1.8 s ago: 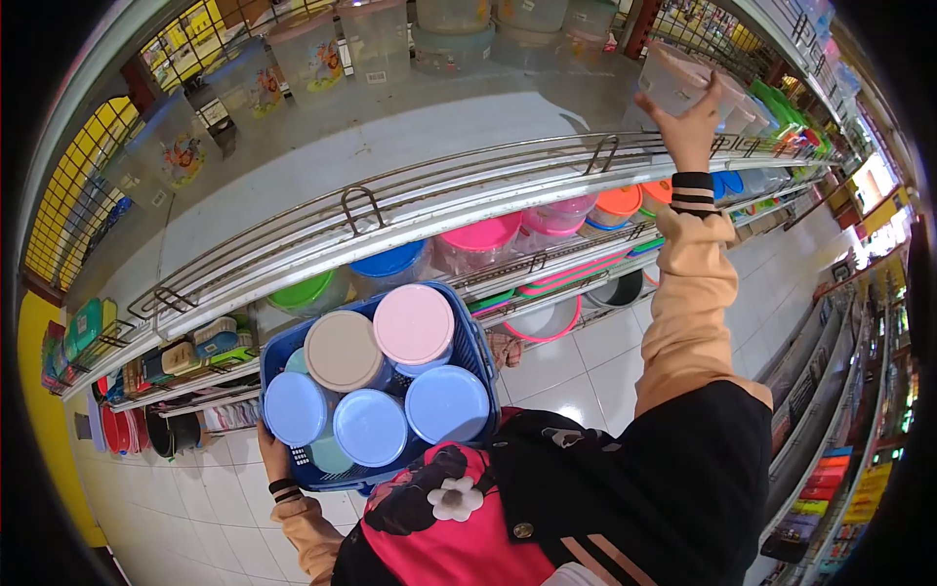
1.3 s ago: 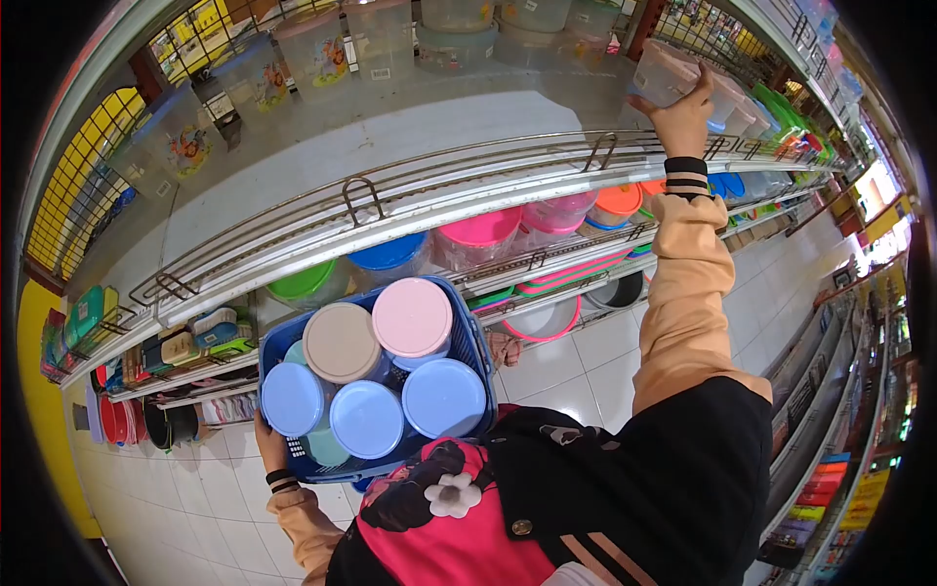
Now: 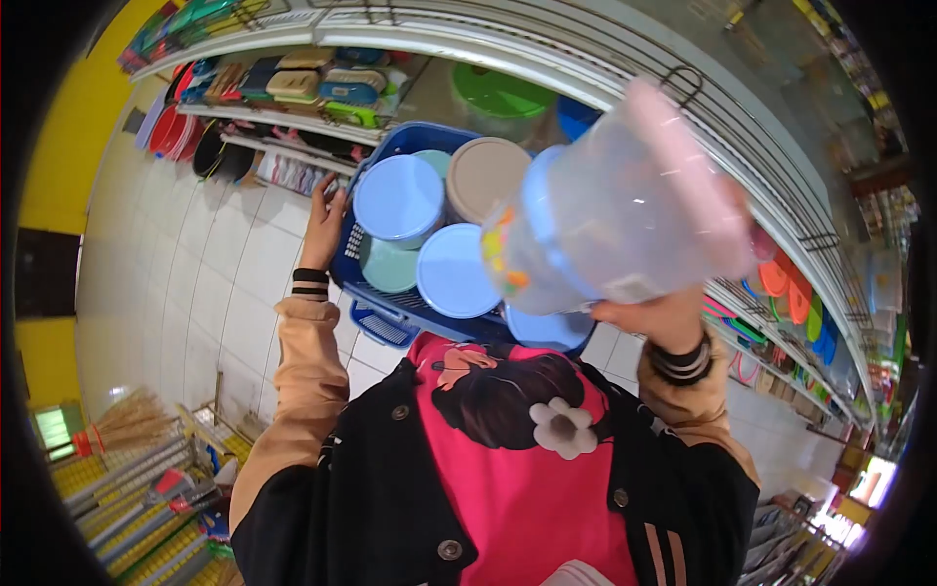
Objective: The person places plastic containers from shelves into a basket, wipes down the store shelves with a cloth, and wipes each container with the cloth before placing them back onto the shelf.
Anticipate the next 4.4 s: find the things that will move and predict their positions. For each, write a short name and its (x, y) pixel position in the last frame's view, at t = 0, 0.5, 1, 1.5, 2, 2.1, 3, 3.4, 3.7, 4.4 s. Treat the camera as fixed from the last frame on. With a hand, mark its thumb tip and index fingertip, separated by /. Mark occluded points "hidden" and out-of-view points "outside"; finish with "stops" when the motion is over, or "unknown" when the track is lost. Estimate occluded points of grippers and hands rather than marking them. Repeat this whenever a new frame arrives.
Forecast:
blue plastic shopping basket: (439, 242) (475, 248) stops
large clear container with pink lid: (644, 198) (459, 241) (579, 214) (502, 251) (458, 259) (454, 259) stops
small clear container with blue lid: (530, 252) (415, 280) (359, 254) (391, 233) (379, 244) stops
large clear container with pink lid: (898, 296) (898, 296) (898, 296) (898, 296) (898, 296) (898, 296) (896, 275) hidden (781, 257) (634, 267)
clear container with blue lid: hidden hidden hidden hidden (890, 275) (890, 275) (869, 269) (882, 252) (676, 270) (389, 172)
left hand: (340, 192)/(337, 178) (448, 335)/(395, 205) (378, 306)/(345, 243) (409, 274)/(382, 217) (425, 239)/(438, 207) (423, 241)/(439, 208) (400, 239)/(412, 203) (403, 225)/(410, 165) (517, 321)/(519, 200) (414, 240)/(322, 107)
right hand: (579, 312)/(639, 189) (454, 332)/(498, 210) (569, 267)/(629, 197) (506, 303)/(543, 223) (577, 311)/(589, 212) (714, 266)/(747, 194) (876, 257)/(907, 303) (902, 289)/(907, 281) (710, 339)/(739, 285) (594, 322)/(678, 257)

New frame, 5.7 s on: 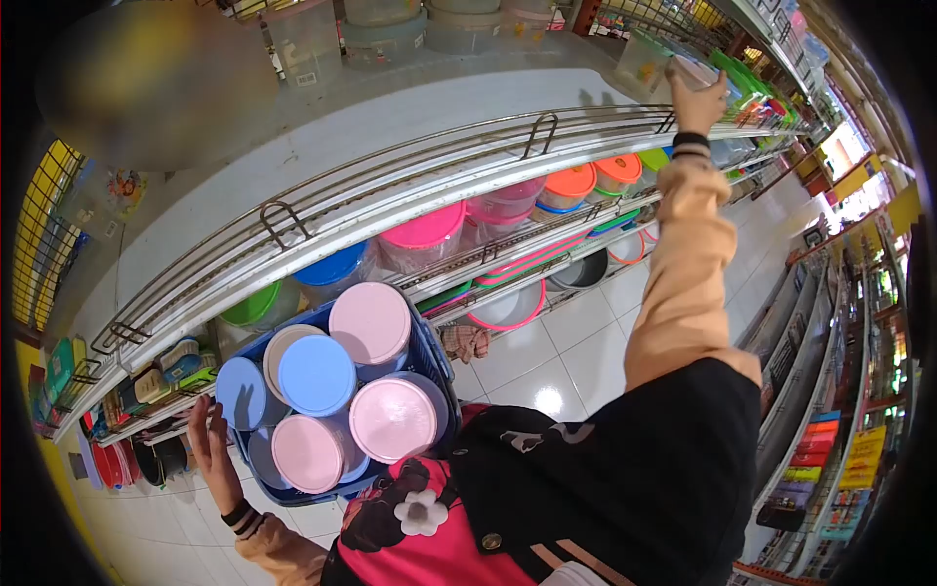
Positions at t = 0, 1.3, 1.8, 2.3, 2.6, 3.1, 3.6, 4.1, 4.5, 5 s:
small clear container with blue lid: (265, 454) (265, 454) (265, 454) (265, 454) (265, 454) (273, 480) (256, 481) stops
small clear container with pink lid: (688, 76) (250, 378) (236, 399) (240, 391) (249, 401) (234, 373) (256, 413) (256, 423) (250, 427) (242, 426)
left hand: (210, 431)/(200, 402) (199, 473)/(193, 425) (227, 452)/(214, 412) (218, 443)/(218, 407) (226, 442)/(221, 407) (274, 447)/(260, 423) (286, 464)/(266, 454) (251, 433)/(222, 413) (257, 439)/(230, 413) (258, 444)/(230, 413)
right hand: (671, 69)/(715, 70) (254, 413)/(218, 328) (244, 439)/(199, 369) (244, 424)/(211, 350) (257, 433)/(218, 368) (238, 410)/(195, 338) (268, 438)/(210, 406) (270, 438)/(214, 424) (264, 445)/(218, 425) (258, 451)/(222, 425)

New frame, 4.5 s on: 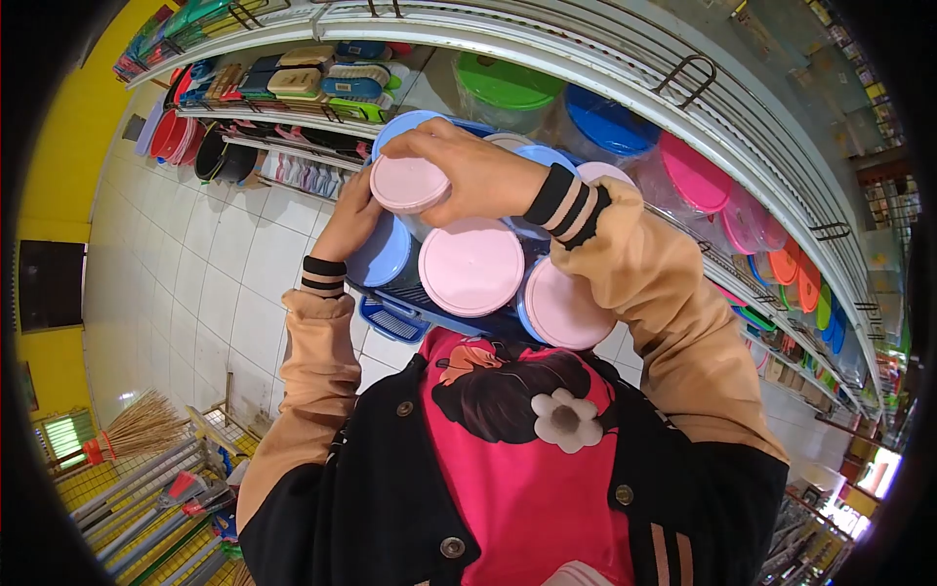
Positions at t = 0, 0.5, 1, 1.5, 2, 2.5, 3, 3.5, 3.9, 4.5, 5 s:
blue plastic shopping basket: (483, 242) (483, 242) (483, 242) (499, 235) (493, 250) (436, 307) (395, 315) (400, 284) (399, 280) (405, 279) (405, 276)
large clear container with pink lid: (471, 267) (471, 267) (471, 267) (471, 267) (482, 299) (424, 364) (382, 358) (383, 314) stops
small clear container with blue lid: (381, 251) (381, 251) (381, 251) (381, 251) (380, 270) (349, 361) (333, 346) (346, 298) (346, 288) stops
large clear container with pink lid: (570, 303) (570, 303) (570, 303) (570, 303) (583, 315) (510, 349) (434, 353) (422, 319) stops
clear container with blue lid: (542, 161) (542, 161) (542, 161) (542, 161) (539, 203) (434, 280) (393, 309) (400, 281) (398, 275) (405, 280) (405, 280)
small clear container with pink lid: (410, 186) (404, 178) (432, 198) (432, 198) (425, 217) (370, 311) (355, 325) (367, 287) (368, 278) stops
left hand: (392, 202)/(383, 158) (392, 208)/(386, 157) (397, 162)/(376, 124) (366, 177)/(360, 176) (363, 196)/(366, 194) (323, 301)/(329, 299) (326, 310)/(328, 305) (345, 269)/(347, 267) (346, 262)/(349, 260) stops
right hand: (429, 214)/(394, 154) (418, 214)/(404, 157) (453, 186)/(432, 144) (637, 264)/(634, 269) (613, 272)/(605, 265) (548, 291)/(545, 292) (468, 317)/(471, 316) (456, 304)/(461, 304) (452, 300)/(457, 296) stops

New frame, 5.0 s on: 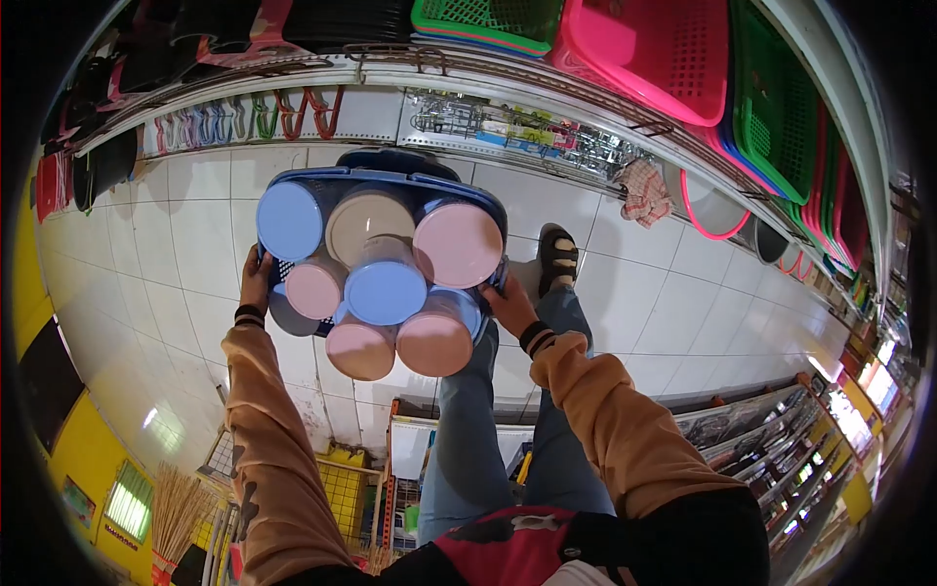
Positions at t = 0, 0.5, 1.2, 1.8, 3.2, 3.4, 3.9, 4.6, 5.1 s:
blue plastic shopping basket: (381, 256) (375, 259) (370, 296) stops
pink checkered cloth: (644, 192) (644, 192) (655, 243) hidden hidden hidden hidden hidden hidden
left hand: (270, 253)/(272, 240) (266, 255)/(264, 241) (263, 384)/(216, 375) unknown
right hand: (481, 285)/(486, 262) (599, 217)/(611, 203) (672, 281)/(679, 273) unknown

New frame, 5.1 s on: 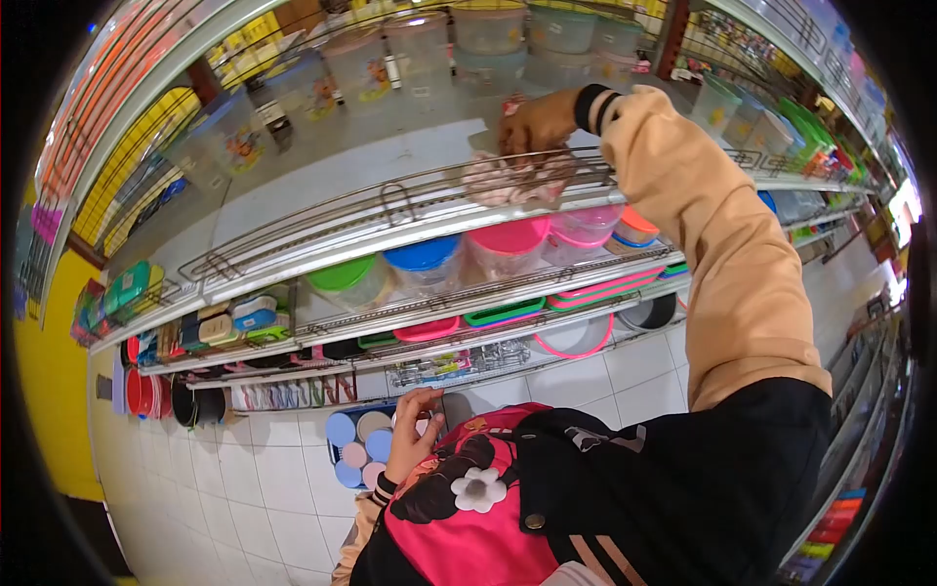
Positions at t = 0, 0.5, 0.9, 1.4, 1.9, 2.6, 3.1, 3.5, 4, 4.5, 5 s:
pink checkered cloth: (512, 176) (647, 103) (663, 135) (497, 166) (239, 243) (216, 279) (494, 146) (601, 321) (540, 404) (556, 424) (533, 436)
left hand: (441, 419)/(438, 394) (476, 407)/(478, 382) (476, 412)/(477, 387) (449, 429)/(445, 405) (397, 459)/(388, 437) (392, 463)/(386, 443) (432, 441)/(429, 418) (431, 442)/(436, 441) (381, 487)/(361, 487) (368, 455)/(343, 449) (364, 453)/(341, 445)
right hand: (539, 164)/(514, 163) (670, 100)/(653, 87) (692, 157)/(677, 146) (522, 161)/(513, 161) (246, 239)/(245, 223) (231, 260)/(225, 266) (512, 110)/(508, 116) (611, 318)/(597, 288) (566, 406)/(559, 395) (569, 427)/(567, 414) (546, 440)/(546, 424)

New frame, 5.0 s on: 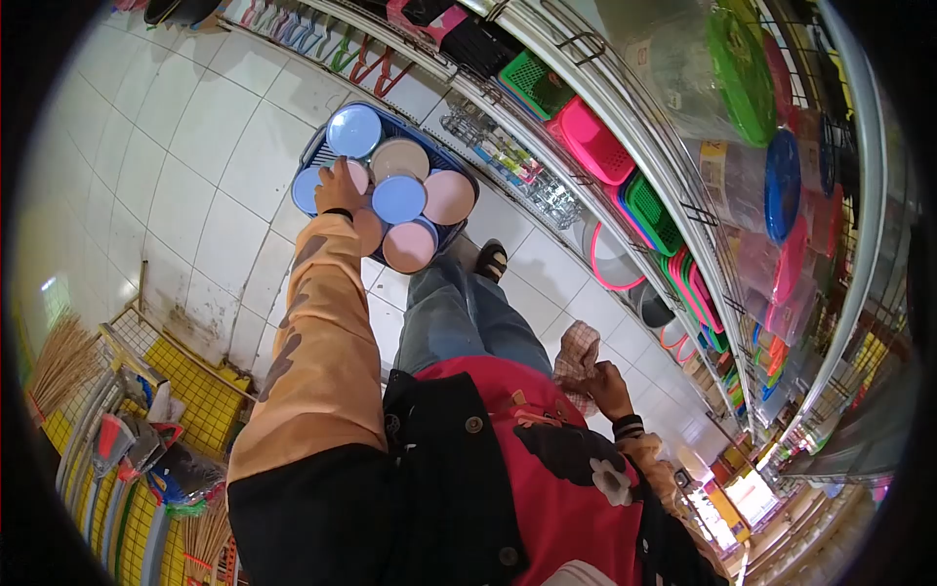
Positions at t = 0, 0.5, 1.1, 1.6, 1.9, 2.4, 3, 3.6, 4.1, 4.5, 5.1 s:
small clear container with pink lid: (351, 177) (362, 170) (757, 436) (767, 445) (776, 428) (745, 449) (759, 429) (772, 460) (775, 449) (740, 467) (848, 491)
pink checkered cloth: (577, 362) (629, 337) (799, 470) (814, 424) (803, 429) (792, 420) (811, 441) (769, 435) (799, 440) (779, 484) (738, 433)
left hand: (363, 190)/(342, 157) (339, 196)/(308, 137) (754, 448)/(779, 368) (780, 447)/(795, 379) (752, 447)/(786, 387) (716, 457)/(768, 419) (772, 434)/(763, 382) (763, 482)/(785, 406) (785, 446)/(783, 413) (734, 475)/(755, 425) (838, 494)/(867, 468)
right hand: (588, 382)/(597, 367) (631, 357)/(642, 349) (749, 489)/(796, 475) (770, 459)/(798, 429) (793, 449)/(804, 417) (776, 436)/(793, 411) (776, 471)/(803, 435) (784, 440)/(781, 409) (766, 469)/(778, 448) (772, 492)/(787, 476) (739, 446)/(730, 440)

